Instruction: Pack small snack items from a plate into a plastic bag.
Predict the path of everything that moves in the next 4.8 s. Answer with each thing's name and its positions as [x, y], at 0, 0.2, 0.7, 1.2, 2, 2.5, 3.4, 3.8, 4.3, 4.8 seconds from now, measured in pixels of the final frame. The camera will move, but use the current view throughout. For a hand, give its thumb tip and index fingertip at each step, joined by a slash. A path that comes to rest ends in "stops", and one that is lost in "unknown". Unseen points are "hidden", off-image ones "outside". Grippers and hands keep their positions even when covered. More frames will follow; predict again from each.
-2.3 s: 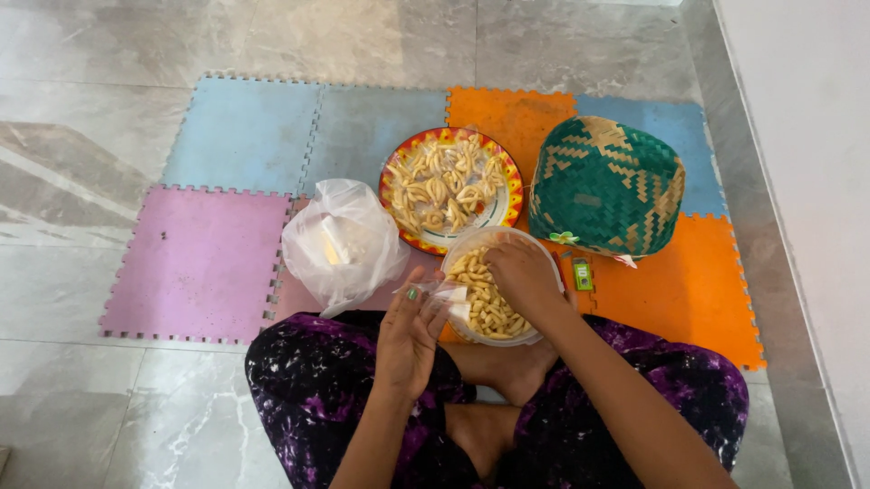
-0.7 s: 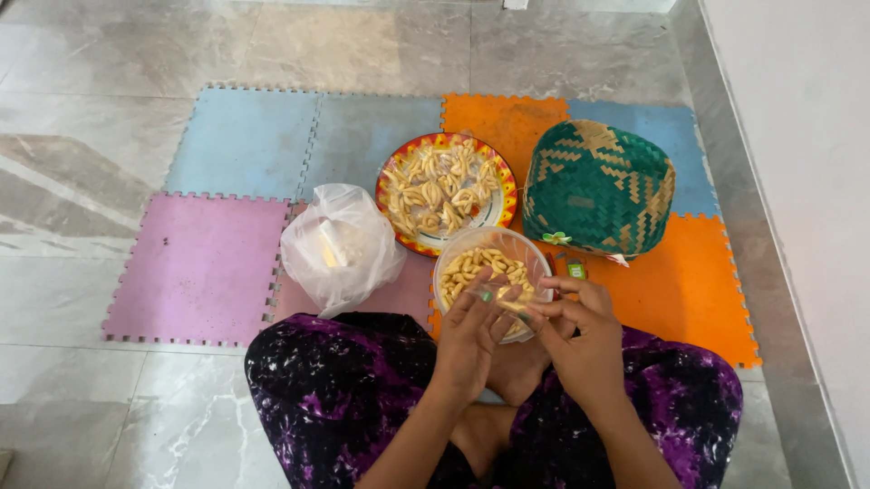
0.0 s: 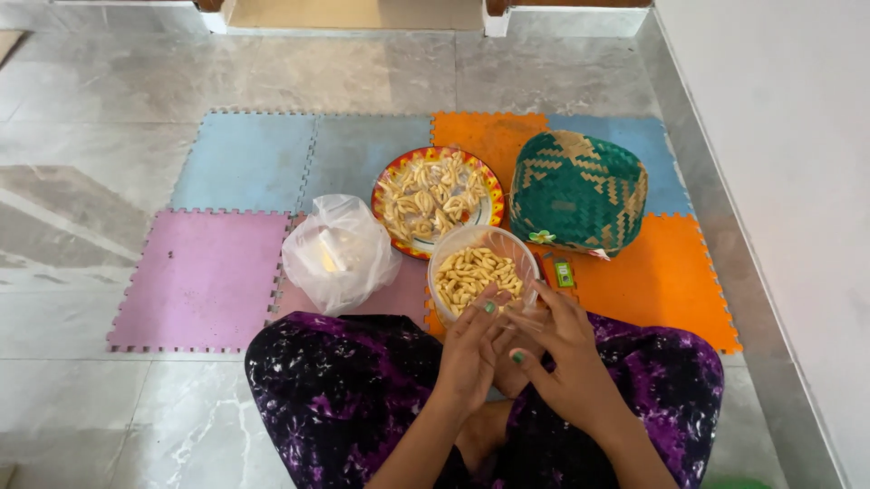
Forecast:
small clear plastic pouch: [514, 312] [519, 321] [519, 335] [521, 336] [447, 260] [442, 267] [446, 266] [464, 249] [473, 259] [484, 265]
pale yellow snack stick: [514, 314] [519, 321] [516, 335] [524, 336] [442, 258] [440, 266] [443, 265] [461, 246] [468, 257] [478, 263]
pale yellow snack stick: hidden hidden hidden hidden hidden hidden hidden [536, 244] [509, 264] [509, 269]
left hand: [489, 306]/[497, 285] [491, 315]/[496, 290] [492, 328]/[497, 300] [494, 325]/[500, 299] [425, 250]/[436, 242] [423, 258]/[434, 251] [427, 259]/[437, 250] [445, 240]/[454, 231] [455, 250]/[463, 240] [466, 258]/[472, 246]
right hand: [513, 349]/[500, 310] [512, 356]/[507, 317] [514, 378]/[503, 337] [511, 378]/[504, 340] [509, 269]/[497, 251] [483, 267]/[483, 260] [485, 266]/[474, 262] [554, 251]/[541, 234] [525, 269]/[517, 257] [526, 276]/[522, 268]

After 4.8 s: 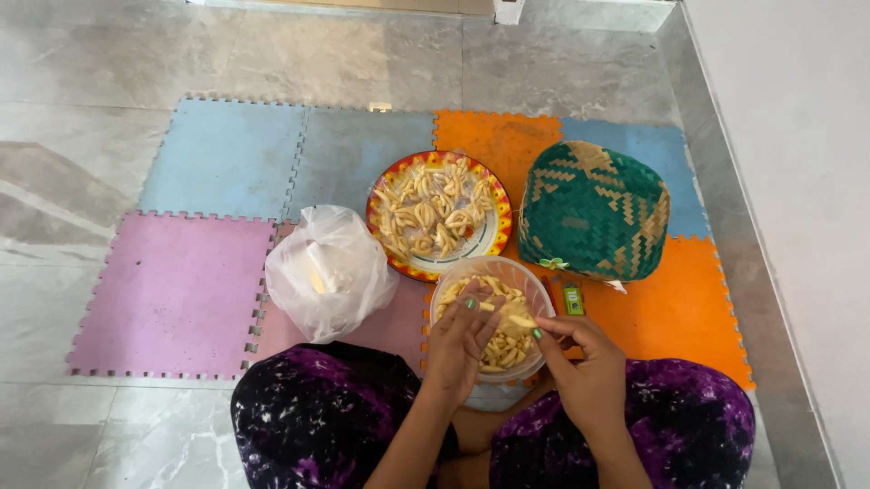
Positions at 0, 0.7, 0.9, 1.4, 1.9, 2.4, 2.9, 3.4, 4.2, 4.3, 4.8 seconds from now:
small clear plastic pouch: [492, 308] [517, 326] [515, 325] [523, 328] [526, 333] [529, 334] [470, 303] [453, 300] stops
pale yellow snack stick: [485, 306] [505, 321] hidden hidden hidden hidden hidden hidden hidden hidden hidden
pale yellow snack stick: [522, 321] [523, 332] [510, 330] [525, 331] [531, 336] [537, 338] [467, 303] [450, 302] stops
left hand: [473, 302]/[478, 283] [498, 320]/[498, 297] [494, 315]/[501, 300] [496, 320]/[500, 296] [502, 324]/[506, 298] [504, 325]/[510, 302] [454, 301]/[458, 280] [434, 298]/[440, 278] stops
right hand: [541, 332]/[536, 320] [533, 341]/[529, 335] [534, 343]/[522, 326] [539, 373]/[510, 331] [542, 376]/[512, 333] [538, 368]/[513, 333] [596, 363]/[573, 324] [551, 322]/[540, 297] [492, 315]/[487, 295] stops

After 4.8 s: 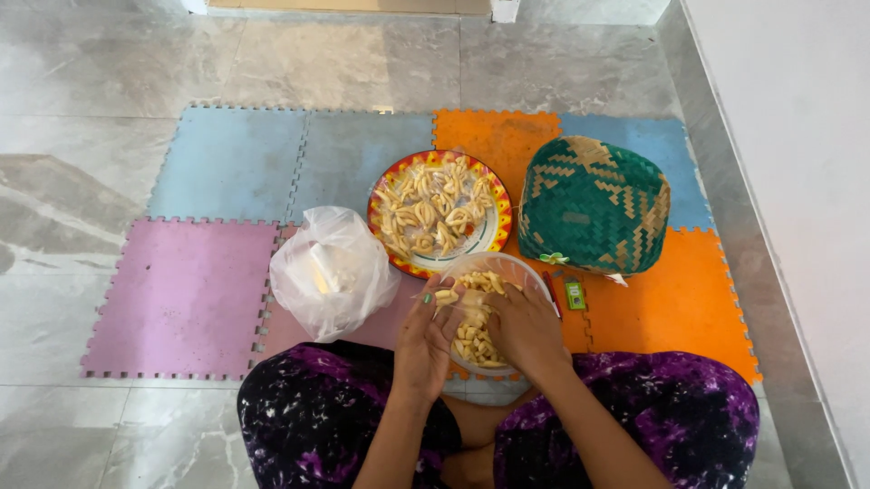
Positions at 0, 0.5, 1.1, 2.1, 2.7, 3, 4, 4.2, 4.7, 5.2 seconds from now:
small clear plastic pouch: [447, 299] [448, 300] [449, 300] [447, 300] [447, 301] [447, 302] [452, 302] [457, 302] [472, 309] [487, 314]
pale yellow snack stick: [446, 300] [446, 301] [448, 301] [447, 303] [447, 303] [447, 304] [450, 305] [456, 304] [471, 312] [486, 314]
pale yellow snack stick: hidden hidden hidden hidden hidden hidden [521, 298] [514, 317] [510, 323] [507, 324]
left hand: [430, 297]/[439, 278] [429, 297]/[438, 278] [431, 298]/[439, 278] [429, 300]/[438, 279] [428, 301]/[439, 278] [428, 301]/[439, 279] [432, 300]/[441, 282] [437, 300]/[447, 282] [452, 305]/[463, 288] [465, 311]/[478, 291]
right hand: [489, 313]/[485, 298] [492, 314]/[486, 300] [492, 313]/[487, 312] [489, 312]/[484, 306] [489, 312]/[483, 304] [489, 312]/[486, 308] [540, 313]/[528, 288] [538, 333]/[523, 308] [533, 339]/[523, 318] [524, 341]/[522, 328]

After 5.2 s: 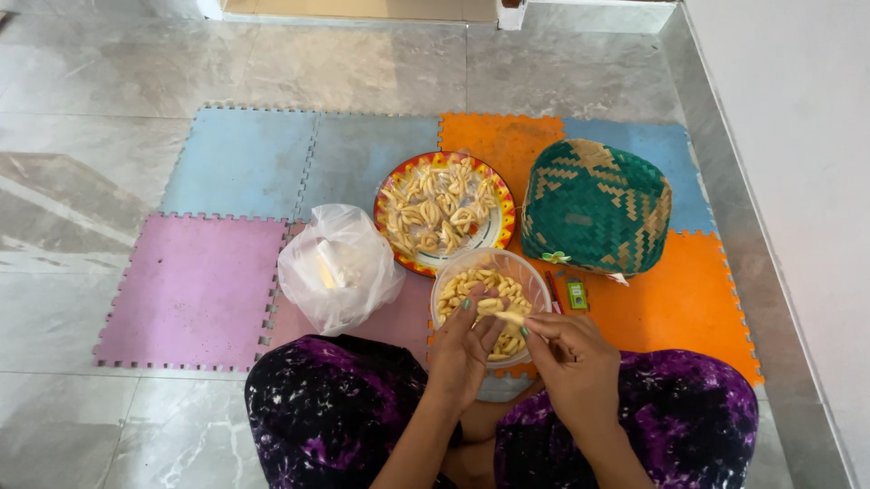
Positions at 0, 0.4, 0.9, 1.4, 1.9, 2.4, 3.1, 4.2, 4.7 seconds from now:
small clear plastic pouch: [491, 308] [492, 310] [492, 312] [491, 311] [498, 314] [500, 316] [500, 315] [465, 299] [432, 292]
pale yellow snack stick: [510, 316] [509, 318] [496, 324] [490, 315] [495, 318] [499, 320] [499, 319] [462, 303] [428, 296]
left hand: [469, 305]/[482, 287] [473, 305]/[486, 289] [473, 307]/[485, 288] [470, 304]/[482, 288] [478, 307]/[490, 291] [482, 310]/[496, 293] [482, 307]/[497, 296] [447, 298]/[459, 282] [410, 289]/[427, 273]
right hand: [527, 333]/[524, 320] [529, 333]/[526, 321] [517, 343]/[514, 323] [530, 352]/[517, 321] [512, 359]/[501, 327] [511, 356]/[501, 329] [506, 358]/[495, 330] [543, 338]/[537, 306] [548, 307]/[542, 282]

